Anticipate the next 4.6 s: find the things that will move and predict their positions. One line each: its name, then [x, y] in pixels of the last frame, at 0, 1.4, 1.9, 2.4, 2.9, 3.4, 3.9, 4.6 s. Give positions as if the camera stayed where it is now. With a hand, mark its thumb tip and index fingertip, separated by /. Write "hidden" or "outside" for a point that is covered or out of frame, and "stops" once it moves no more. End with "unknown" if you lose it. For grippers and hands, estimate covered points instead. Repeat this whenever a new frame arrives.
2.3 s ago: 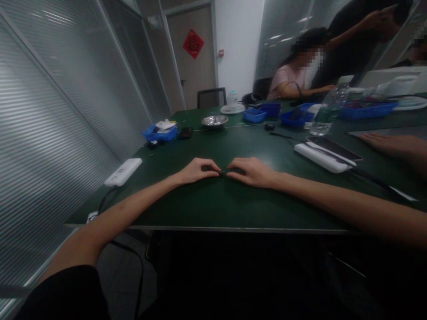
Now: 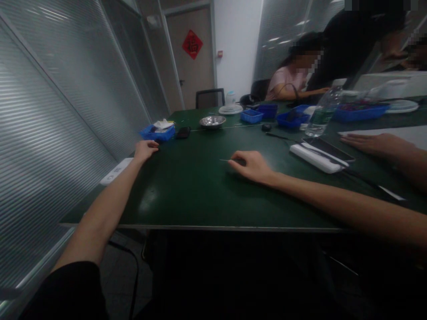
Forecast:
small black plastic casing: [157, 146] [154, 147] [203, 156] [216, 168] [219, 169] [210, 187] [210, 187] hidden
left hand: [159, 150]/[159, 146] [158, 151]/[156, 145] [200, 158]/[203, 152] [213, 169]/[219, 161] [217, 171]/[221, 165] [221, 170]/[223, 166] [211, 162]/[214, 162] [211, 192]/[215, 184]
right hand: [231, 163]/[232, 164] [229, 164]/[231, 165] [229, 166]/[230, 165] [229, 170]/[229, 167] [227, 172]/[226, 168] [226, 173]/[225, 169] [229, 166]/[231, 165] [229, 165]/[232, 164]

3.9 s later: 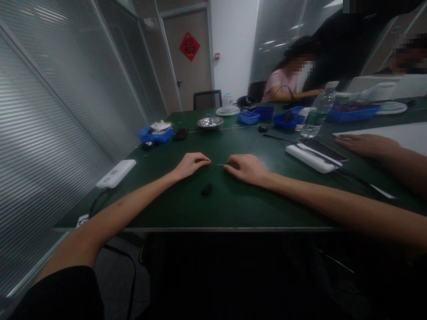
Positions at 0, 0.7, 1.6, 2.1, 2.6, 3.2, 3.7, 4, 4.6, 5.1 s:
small black plastic casing: [207, 189] hidden [163, 149] [162, 152] [162, 152] [162, 152] [162, 152] [162, 152] [162, 152] hidden
left hand: [209, 163]/[212, 163] [208, 193]/[213, 186] [162, 150]/[165, 149] [216, 175]/[222, 168] [229, 190]/[240, 189] [193, 154]/[200, 151] [157, 144]/[159, 142] [153, 145]/[154, 142] [160, 148]/[160, 146] [163, 151]/[162, 148]

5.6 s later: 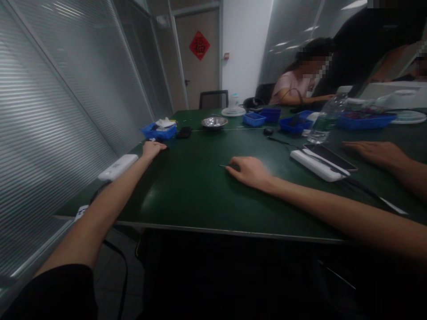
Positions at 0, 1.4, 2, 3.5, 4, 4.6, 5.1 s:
left hand: [165, 147]/[164, 146] [171, 148]/[171, 148] [209, 170]/[211, 168] [208, 171]/[208, 169] [208, 170]/[209, 167] [208, 171]/[212, 168] [209, 172]/[212, 169]

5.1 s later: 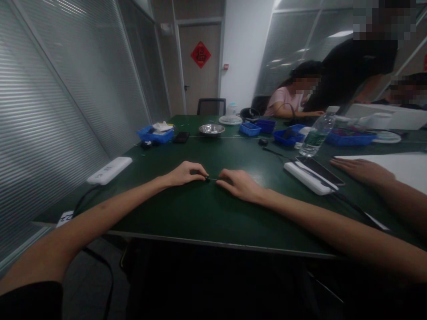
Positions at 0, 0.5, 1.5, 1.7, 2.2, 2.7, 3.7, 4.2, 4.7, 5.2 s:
left hand: [204, 180]/[208, 177] [205, 179]/[209, 178] [206, 180]/[209, 178] [205, 180]/[209, 177] [205, 180]/[209, 177] [205, 180]/[208, 178] [205, 176]/[208, 173] [207, 179]/[211, 177] [211, 182]/[216, 178] [208, 181]/[215, 171]

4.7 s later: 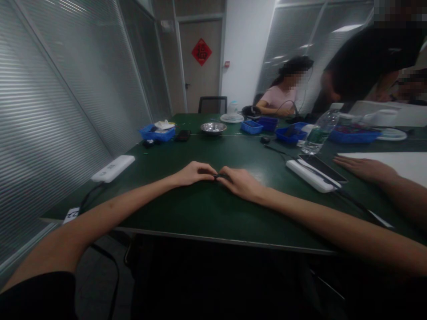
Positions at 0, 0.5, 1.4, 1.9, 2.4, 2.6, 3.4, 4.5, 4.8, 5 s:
small black plastic casing: [216, 178] [213, 175] [216, 176] [175, 153] [161, 150] [161, 150] [160, 150] hidden hidden [168, 151]
left hand: [214, 180]/[218, 176] [210, 179]/[217, 169] [213, 180]/[217, 176] [175, 155]/[177, 151] [160, 153]/[162, 149] [159, 152]/[161, 149] [160, 152]/[161, 150] [161, 153]/[161, 154] [163, 153]/[161, 154] [170, 152]/[167, 153]
right hand: [220, 181]/[219, 177] [222, 177]/[223, 174] [225, 173]/[228, 172] [225, 174]/[228, 174] stops

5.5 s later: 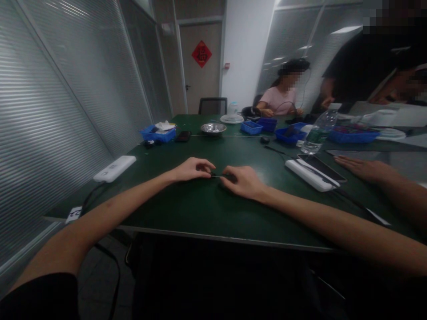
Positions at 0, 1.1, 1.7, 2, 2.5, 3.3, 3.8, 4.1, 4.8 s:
thin metal pry tool: [218, 176] [218, 178] [221, 168] [221, 168] [221, 169] stops
small black plastic casing: [212, 173] [216, 180] [213, 179] [212, 173] [214, 170] [214, 169] [211, 170] [198, 162] [159, 152]
left hand: [210, 177]/[215, 170] [214, 182]/[219, 178] [212, 181]/[218, 165] [211, 175]/[210, 173] [212, 171]/[215, 168] [213, 171]/[213, 170] [210, 173]/[210, 171] [197, 164]/[199, 161] [161, 154]/[160, 150]
right hand: [222, 180]/[224, 177] [220, 182]/[221, 180] [225, 169]/[228, 171] [225, 170]/[227, 172] stops

